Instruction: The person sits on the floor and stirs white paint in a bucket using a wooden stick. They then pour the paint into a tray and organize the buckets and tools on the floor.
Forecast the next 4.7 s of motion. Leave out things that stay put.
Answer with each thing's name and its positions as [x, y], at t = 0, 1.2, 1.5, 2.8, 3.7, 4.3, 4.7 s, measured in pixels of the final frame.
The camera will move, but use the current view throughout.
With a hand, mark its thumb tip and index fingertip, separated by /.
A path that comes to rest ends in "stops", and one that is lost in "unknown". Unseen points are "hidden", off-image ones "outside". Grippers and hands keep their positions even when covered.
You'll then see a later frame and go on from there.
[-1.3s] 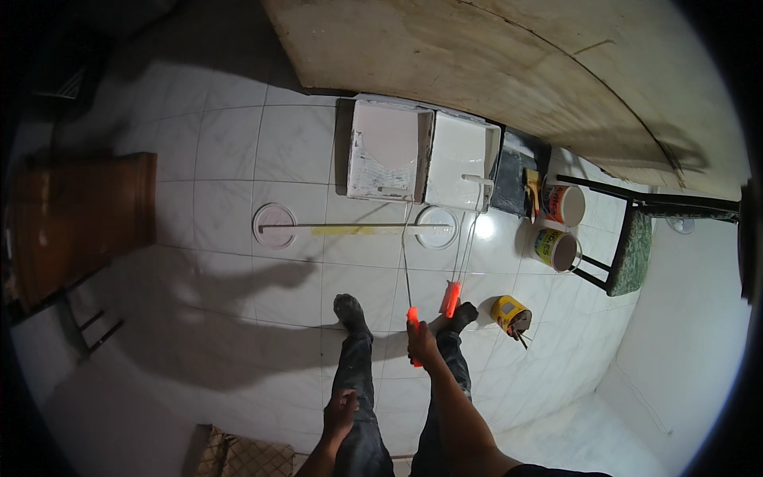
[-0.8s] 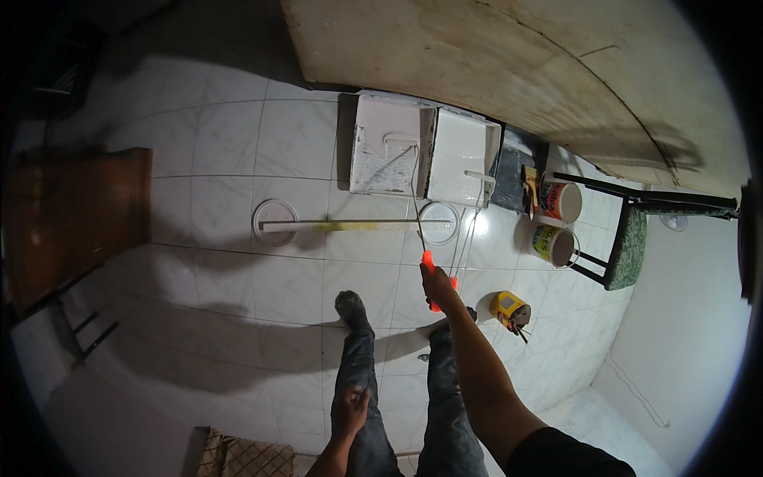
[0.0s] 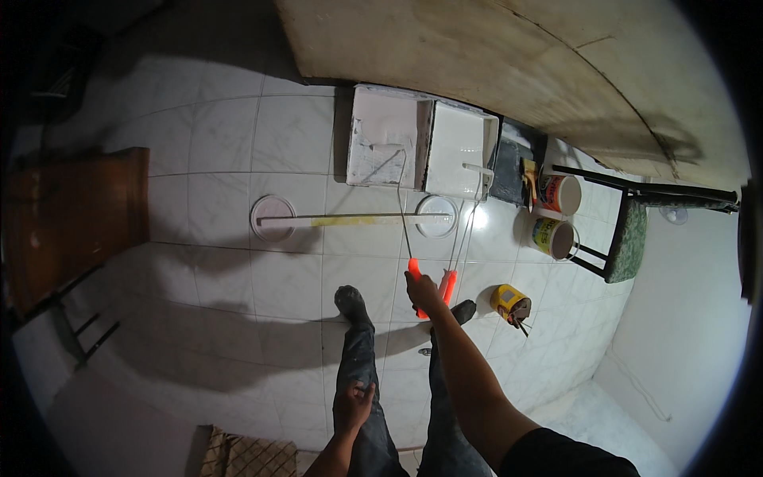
long paint roller with orange handle: [411, 258] [409, 221] [418, 231] [435, 228] [424, 234] [399, 225] [398, 261]
right hand: [407, 271]/[414, 288] [405, 234]/[411, 261] [418, 248]/[423, 272] [430, 240]/[435, 266] [421, 251]/[428, 277] [394, 238]/[401, 262] [394, 273]/[403, 291]

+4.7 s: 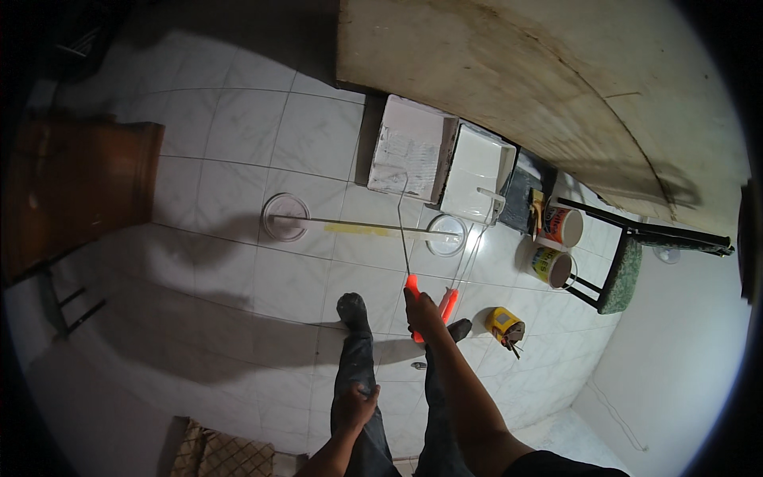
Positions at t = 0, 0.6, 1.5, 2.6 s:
long paint roller with orange handle: [410, 274] [427, 259] [428, 257] [391, 274]
right hand: [405, 286]/[411, 304] [420, 275]/[424, 296] [422, 273]/[423, 286] [391, 296]/[399, 292]

